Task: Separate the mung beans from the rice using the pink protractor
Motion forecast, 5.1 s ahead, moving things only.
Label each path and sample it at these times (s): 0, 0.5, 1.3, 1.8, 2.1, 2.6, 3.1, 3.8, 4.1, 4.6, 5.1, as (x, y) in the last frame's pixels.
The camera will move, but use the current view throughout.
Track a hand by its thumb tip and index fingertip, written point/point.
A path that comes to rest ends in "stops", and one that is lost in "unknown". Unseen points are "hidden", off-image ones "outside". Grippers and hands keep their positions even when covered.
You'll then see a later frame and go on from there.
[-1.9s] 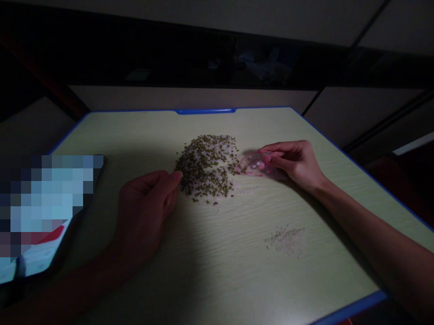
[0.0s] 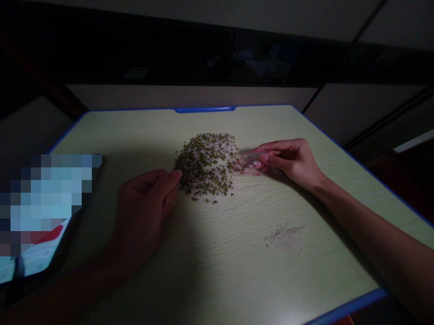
pink protractor: (253, 162) (253, 162) (255, 161) (247, 163) (247, 165) (251, 177) (249, 179) (254, 196) (261, 212) (261, 187) (261, 174)
small batch of rice grains: (245, 188) (245, 188) (245, 188) (245, 188) (245, 188) (246, 192) (246, 194) (253, 214) (265, 231) (271, 240) (271, 240)
right hand: (257, 159)/(254, 154) (258, 158)/(253, 155) (260, 156)/(255, 152) (253, 158)/(247, 154) (252, 162)/(248, 157) (257, 167)/(254, 162) (256, 170)/(251, 164) (256, 187)/(247, 183) (264, 202)/(252, 199) (263, 181)/(257, 175) (261, 170)/(257, 164)

